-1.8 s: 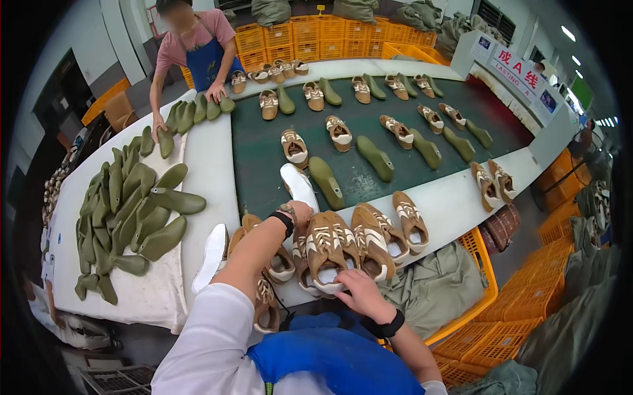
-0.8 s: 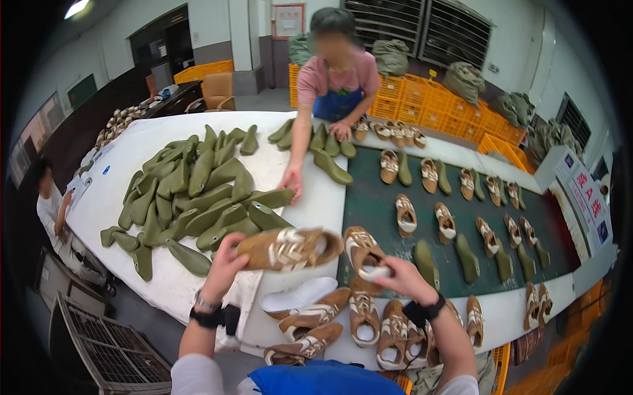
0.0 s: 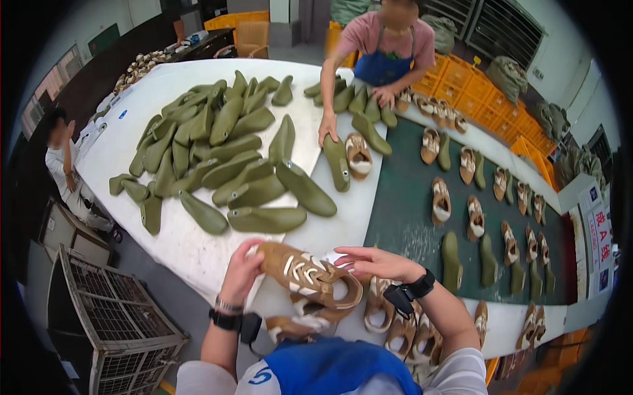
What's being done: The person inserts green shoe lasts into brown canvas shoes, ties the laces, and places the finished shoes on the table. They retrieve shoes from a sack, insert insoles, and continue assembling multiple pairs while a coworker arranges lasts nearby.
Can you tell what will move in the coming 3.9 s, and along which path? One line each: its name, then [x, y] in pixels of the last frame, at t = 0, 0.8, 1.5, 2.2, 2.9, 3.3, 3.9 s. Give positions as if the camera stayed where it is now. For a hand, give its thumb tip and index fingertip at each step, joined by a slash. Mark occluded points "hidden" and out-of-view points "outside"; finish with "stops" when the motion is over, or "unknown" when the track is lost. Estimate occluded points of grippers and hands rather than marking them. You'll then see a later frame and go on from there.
brown sneaker with white stripes: [309, 276] [346, 272] [369, 284] [380, 289] [305, 245] [325, 242] [388, 211]
green shoe last: [336, 163] [336, 163] [336, 163] [336, 163] [358, 196] [405, 227] [413, 230]
left hand: [261, 255]/[262, 242] [328, 287]/[330, 265] [345, 284]/[350, 269] [316, 305]/[317, 272] [285, 272]/[287, 251] [303, 266]/[304, 238] [315, 277]/[317, 260]
right hand: [353, 269]/[337, 251] [357, 287]/[364, 269] [369, 297]/[362, 282] [389, 299]/[385, 292] [363, 216]/[369, 201] [398, 242]/[410, 227] [382, 235]/[383, 224]

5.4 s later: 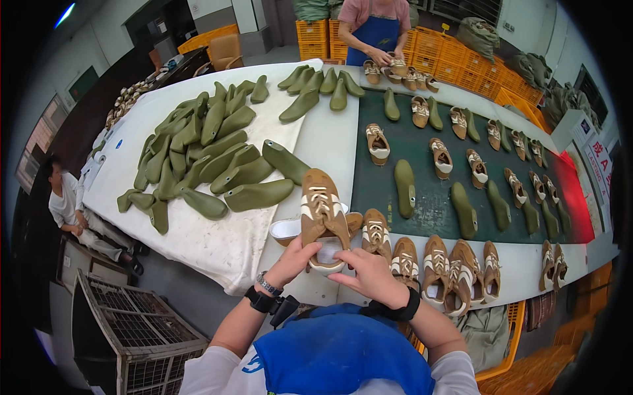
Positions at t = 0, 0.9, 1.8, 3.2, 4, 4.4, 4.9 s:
brown sneaker with white stripes: [302, 229] [356, 255] [341, 247] stops
pair of brown sneakers: [323, 217] [319, 216] [287, 213] [359, 159] [315, 81] [333, 103] [333, 103]
green shoe last: [287, 162] [287, 162] [287, 162] [287, 162] [287, 162] [287, 162] [354, 170]
left hand: [319, 245]/[323, 233] [301, 229]/[299, 219] [279, 238]/[282, 227] [337, 177]/[337, 168] [305, 106]/[304, 95] [271, 171]/[277, 158] [338, 182]/[335, 171]
right hand: [334, 276]/[337, 254] [358, 286]/[360, 274] [373, 271]/[376, 261] [429, 297]/[430, 288] [473, 326]/[476, 323] [469, 320]/[473, 314] [451, 349]/[457, 342]

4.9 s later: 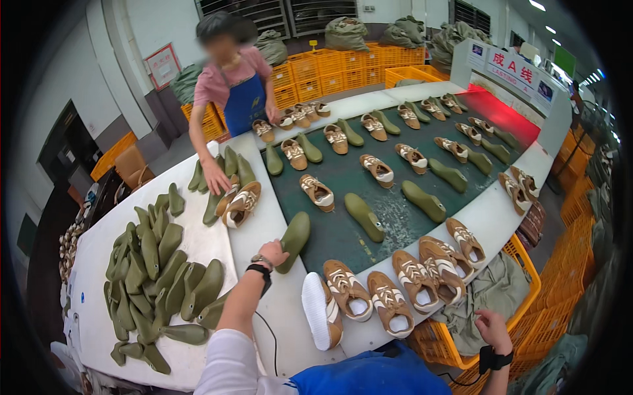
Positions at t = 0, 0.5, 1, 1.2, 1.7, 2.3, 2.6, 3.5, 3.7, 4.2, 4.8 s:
brown sneaker with white stripes: [320, 310] [320, 310] [318, 309] [318, 312] [306, 314] [325, 322] [336, 320] [354, 319] [351, 316] stops
brown sneaker with white stripes: [347, 289] [347, 289] [347, 289] [347, 289] [346, 295] [353, 310] [364, 310] hidden hidden hidden hidden
green shoe last: [294, 240] [305, 239] [316, 243] stops
left hand: [287, 254]/[279, 245] [305, 243]/[295, 233] [311, 320]/[289, 297] [321, 325]/[296, 314] [297, 325]/[309, 315] [336, 326]/[317, 316] [334, 332]/[328, 315] [345, 330]/[340, 322] [340, 327]/[336, 322] [321, 322]/[318, 312] [343, 337]/[349, 334]
right hand: [478, 323]/[478, 315] [481, 355]/[483, 347] [396, 332]/[397, 319] [396, 336]/[399, 325] [355, 325]/[353, 317] [367, 343]/[361, 338] [381, 344]/[378, 338] [361, 329]/[352, 320] [358, 326]/[350, 319] [351, 339]/[345, 341] [373, 310]/[376, 302]

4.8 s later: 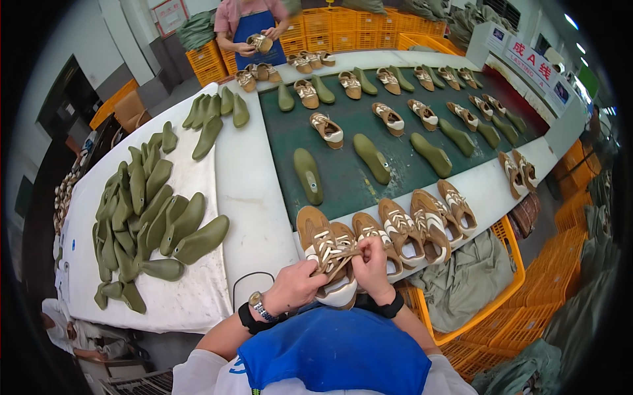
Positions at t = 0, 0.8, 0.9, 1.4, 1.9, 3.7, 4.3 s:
brown sneaker with white stripes: [325, 253] [293, 157] [292, 156] [277, 147] stops
green shoe last: [201, 240] [201, 240] [201, 240] [201, 240] [201, 240] [241, 187] [237, 185]
green shoe last: [185, 222] [185, 222] [185, 222] [185, 222] [191, 221] [224, 198] [224, 198]
green shoe last: hidden [160, 222] [160, 222] [160, 222] [160, 222] [158, 218] [147, 210]
green shoe last: hidden [156, 207] [156, 207] [156, 207] [156, 207] [156, 207] [198, 140]
left hand: [317, 279]/[323, 276] [246, 264]/[238, 252] [234, 275]/[227, 265] [198, 260]/[176, 239] [201, 230]/[190, 217] [175, 225]/[170, 220] [174, 178]/[171, 178]
right hand: [352, 254]/[356, 246] [299, 170]/[300, 161] [295, 166]/[296, 157] [305, 170]/[298, 162] [321, 227]/[314, 221] [255, 220]/[263, 212] [254, 222]/[262, 214]

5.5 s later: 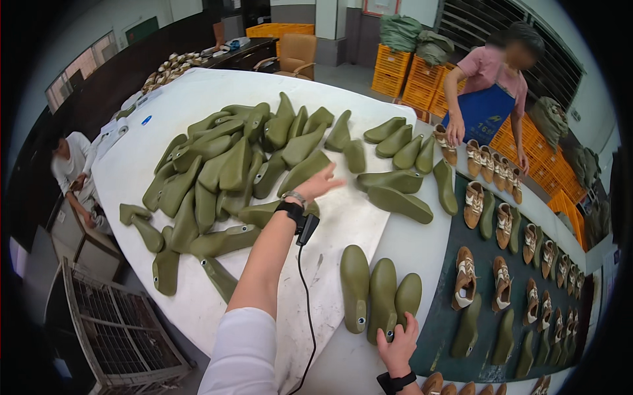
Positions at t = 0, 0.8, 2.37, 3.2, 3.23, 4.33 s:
brown sneaker with white stripes: [429, 391] [429, 391] [429, 391] [414, 392] [413, 393] [402, 394]
green shoe last: [408, 298] [409, 295] [414, 295] [416, 317] [416, 317] [429, 312]
green shoe last: [275, 212] [318, 271] [339, 279] stops
green shoe last: [226, 240] [226, 240] [230, 240] [319, 283] stops
left hand: [340, 182]/[329, 163] [313, 275]/[336, 254] [245, 235]/[246, 227] [339, 362]/[353, 355] [343, 376]/[358, 369] [414, 316]/[420, 291]
right hand: [379, 333]/[394, 333] [386, 324]/[398, 323] [383, 315]/[397, 312] outside outside outside

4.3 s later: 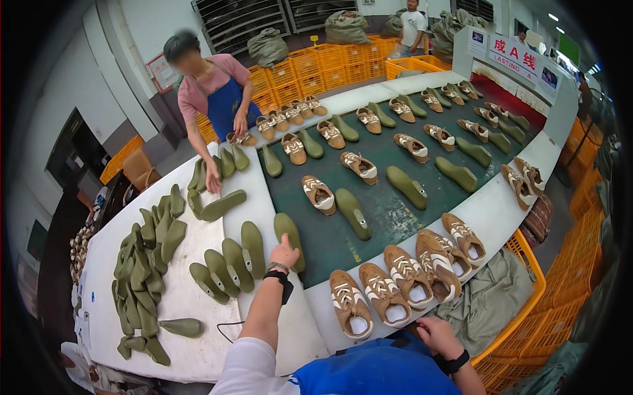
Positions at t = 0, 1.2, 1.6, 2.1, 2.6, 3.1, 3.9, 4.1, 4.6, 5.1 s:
green shoe last: [289, 240] [278, 294] hidden hidden hidden hidden hidden hidden hidden hidden
left hand: [295, 251]/[283, 235] [382, 322]/[400, 300] [420, 394]/[449, 387] outside unknown
right hand: [416, 330]/[417, 323] outside outside unknown

